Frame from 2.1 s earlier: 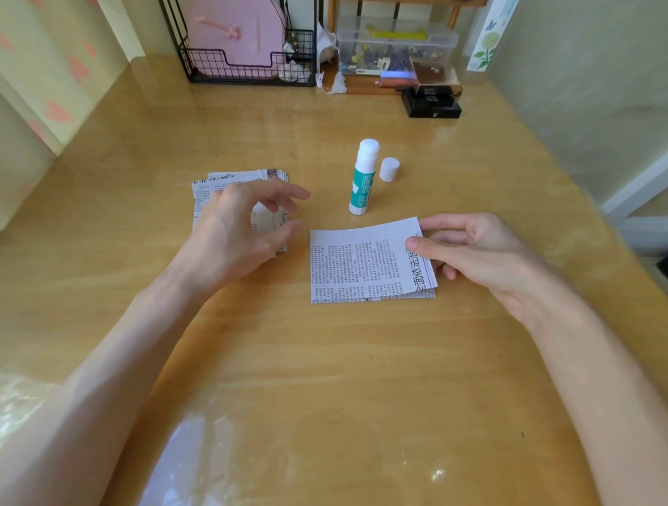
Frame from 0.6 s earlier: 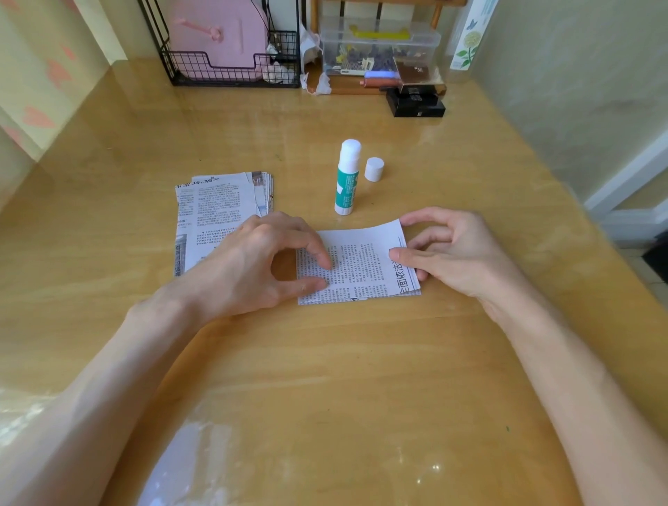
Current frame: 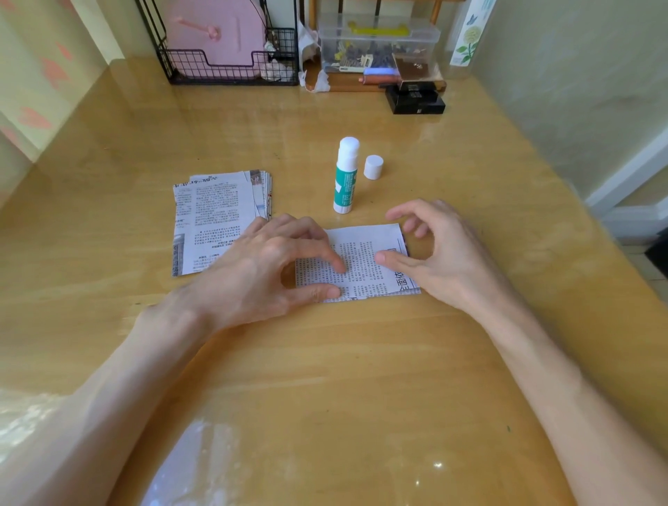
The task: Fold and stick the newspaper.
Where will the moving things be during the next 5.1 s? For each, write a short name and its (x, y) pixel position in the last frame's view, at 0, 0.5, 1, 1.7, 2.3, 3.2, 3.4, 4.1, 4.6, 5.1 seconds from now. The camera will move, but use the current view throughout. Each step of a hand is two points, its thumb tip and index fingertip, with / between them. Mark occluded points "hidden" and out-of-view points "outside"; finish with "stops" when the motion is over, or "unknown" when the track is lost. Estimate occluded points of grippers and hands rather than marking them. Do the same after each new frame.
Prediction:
left hand: (343, 292)/(345, 270) (341, 291)/(337, 242) (327, 296)/(323, 242) (321, 303)/(327, 244) (321, 293)/(324, 245) (318, 301)/(318, 231) (319, 293)/(322, 234) (318, 304)/(313, 272) (322, 301)/(332, 274) (337, 253)/(359, 243)
right hand: (374, 258)/(386, 221) (345, 275)/(337, 250) (379, 249)/(369, 238) (327, 288)/(335, 238) (383, 287)/(389, 206) (385, 290)/(396, 183) (381, 287)/(389, 188) (372, 287)/(395, 178) (392, 256)/(410, 189) (377, 265)/(384, 206)

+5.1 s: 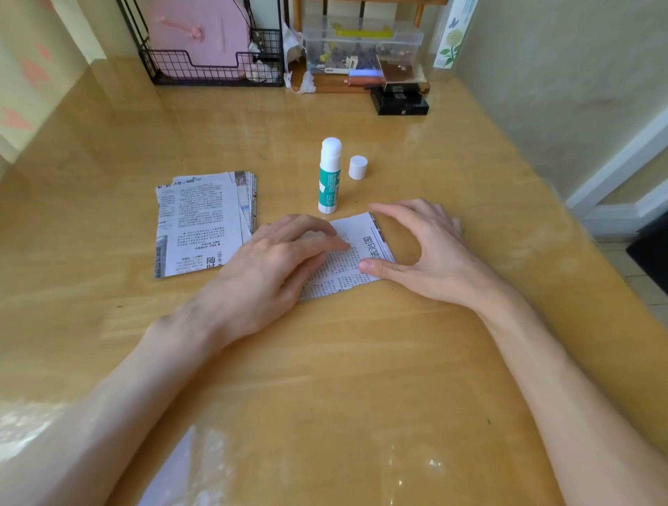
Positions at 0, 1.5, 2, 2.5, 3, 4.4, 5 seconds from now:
folded newspaper sheet: (336, 258) (332, 260) (332, 259) (331, 259) (331, 257) (337, 261) (323, 260)
left hand: (321, 252)/(343, 242) (318, 270)/(316, 240) (293, 277)/(290, 238) (279, 260)/(270, 244) (303, 272)/(274, 236) (298, 220)/(298, 209) (301, 205)/(296, 216)
right hand: (361, 263)/(368, 205) (342, 256)/(329, 234) (352, 244)/(351, 231) (344, 247)/(338, 235) (343, 246)/(360, 207) (354, 234)/(361, 239) (346, 235)/(346, 226)

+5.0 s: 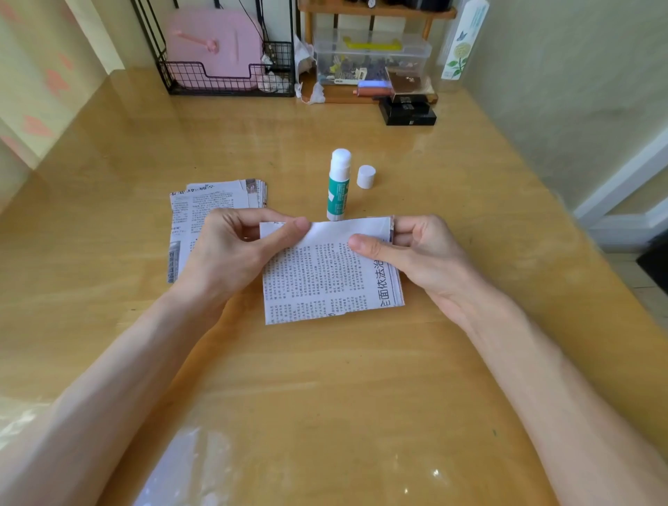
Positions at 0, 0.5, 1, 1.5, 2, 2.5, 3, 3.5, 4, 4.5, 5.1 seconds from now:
folded newspaper sheet: (331, 268) (330, 239) (335, 226) (336, 243) (320, 262) (307, 252) (316, 249) (346, 235) (353, 226) (340, 248) (351, 221)
left hand: (312, 215)/(305, 225) (315, 234)/(314, 231) (315, 239)/(315, 253) (323, 254)/(325, 245) (306, 223)/(307, 233) (290, 213)/(290, 218) (285, 196)/(288, 207) (292, 202)/(285, 185) (304, 205)/(285, 201) (336, 234)/(308, 230) (302, 208)/(278, 173)
right hand: (354, 244)/(354, 235) (346, 251)/(347, 243) (348, 247)/(349, 243) (347, 246)/(344, 235) (350, 239)/(347, 241) (375, 222)/(372, 230) (377, 220)/(374, 227) (396, 209)/(388, 217) (407, 197)/(373, 197) (360, 225)/(342, 229) (396, 199)/(375, 195)

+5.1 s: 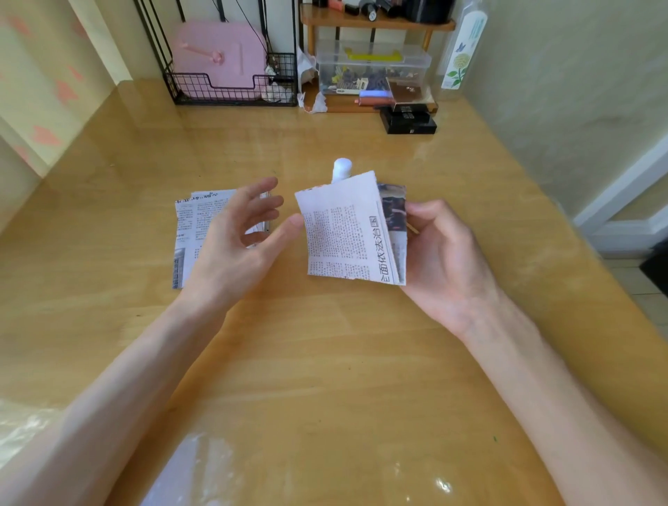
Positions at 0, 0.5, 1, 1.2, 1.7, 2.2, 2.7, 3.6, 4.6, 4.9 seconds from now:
folded newspaper sheet: (352, 230) (341, 233) (316, 253) (316, 249) (312, 255) (310, 258) (319, 242) (335, 228) (333, 211) (326, 225)
left hand: (304, 217)/(281, 182) (295, 225)/(305, 219) (286, 222)/(297, 222) (300, 230)/(302, 230) (304, 235)/(301, 234) (309, 244)/(306, 236) (313, 257)/(309, 239) (331, 281)/(331, 275) (324, 272)/(323, 267) (326, 272)/(325, 259)
right hand: (396, 207)/(376, 204) (397, 209)/(372, 212) (373, 235)/(372, 233) (374, 229)/(367, 228) (355, 255)/(350, 250) (347, 267)/(347, 257) (352, 260)/(352, 253) (344, 276)/(345, 263) (350, 272)/(354, 275) (343, 268)/(343, 268)

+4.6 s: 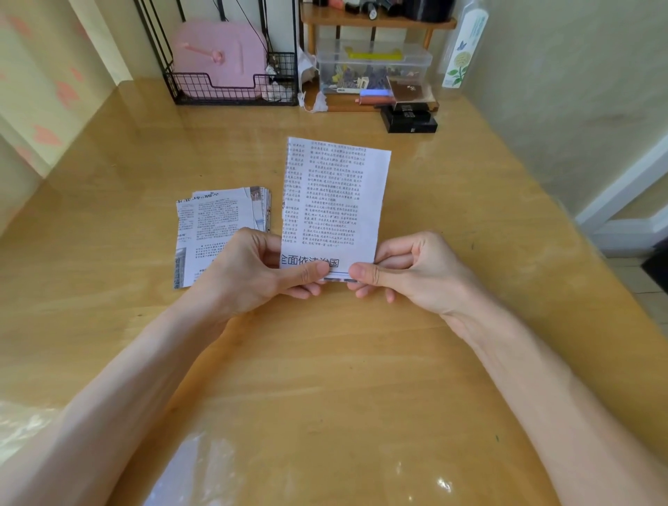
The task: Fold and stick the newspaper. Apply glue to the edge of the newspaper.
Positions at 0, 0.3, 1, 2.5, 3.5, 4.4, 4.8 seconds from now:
folded newspaper sheet: (334, 211) (327, 225) (337, 274) (323, 285) (308, 273) (319, 293) (319, 293)
white and green glue stick: (341, 192) (341, 192) (341, 192) (341, 192) (341, 192) (367, 192) (432, 205)
left hand: (326, 271)/(324, 266) (328, 271)/(327, 258) (306, 222)/(306, 243) (297, 223)/(299, 232) (260, 207)/(261, 219) (361, 296)/(364, 264) (369, 291)/(365, 266)
right hand: (352, 272)/(355, 274) (345, 268)/(344, 267) (353, 265)/(350, 258) (356, 256)/(354, 257) (370, 261)/(363, 260) (351, 202)/(358, 197) (417, 210)/(423, 199)

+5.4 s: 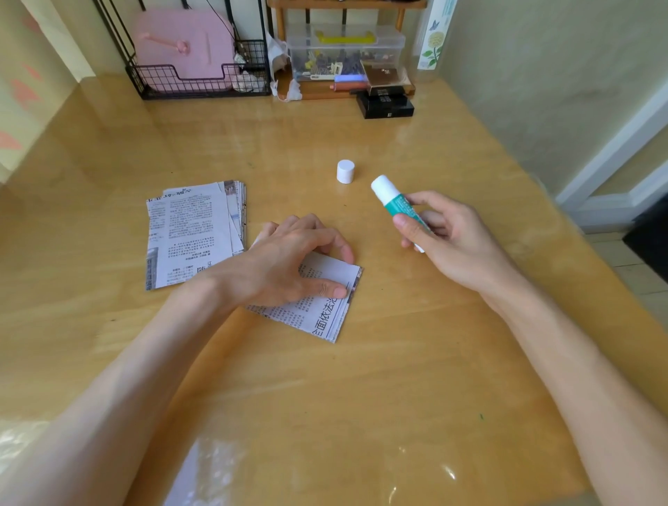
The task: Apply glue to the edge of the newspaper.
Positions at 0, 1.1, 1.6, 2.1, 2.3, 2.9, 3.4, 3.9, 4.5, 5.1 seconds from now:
white and green glue stick: (402, 212) (417, 216) (373, 224) (360, 233) (354, 234) (337, 250) (333, 255) (334, 252) (344, 249) (328, 246)
left hand: (347, 287)/(351, 260) (347, 290)/(345, 268) (338, 274)/(338, 269) (315, 274)/(320, 269) (305, 274)/(317, 267) (302, 277)/(311, 264) (313, 276)/(314, 262) (308, 276)/(314, 263) (310, 276)/(314, 264) (303, 277)/(311, 263)
right hand: (396, 217)/(392, 208) (418, 211)/(414, 212) (374, 217)/(367, 217) (358, 227)/(351, 224) (347, 230)/(340, 224) (330, 251)/(325, 244) (325, 261)/(330, 258) (322, 258)/(338, 252) (339, 256)/(348, 251) (323, 250)/(331, 241)

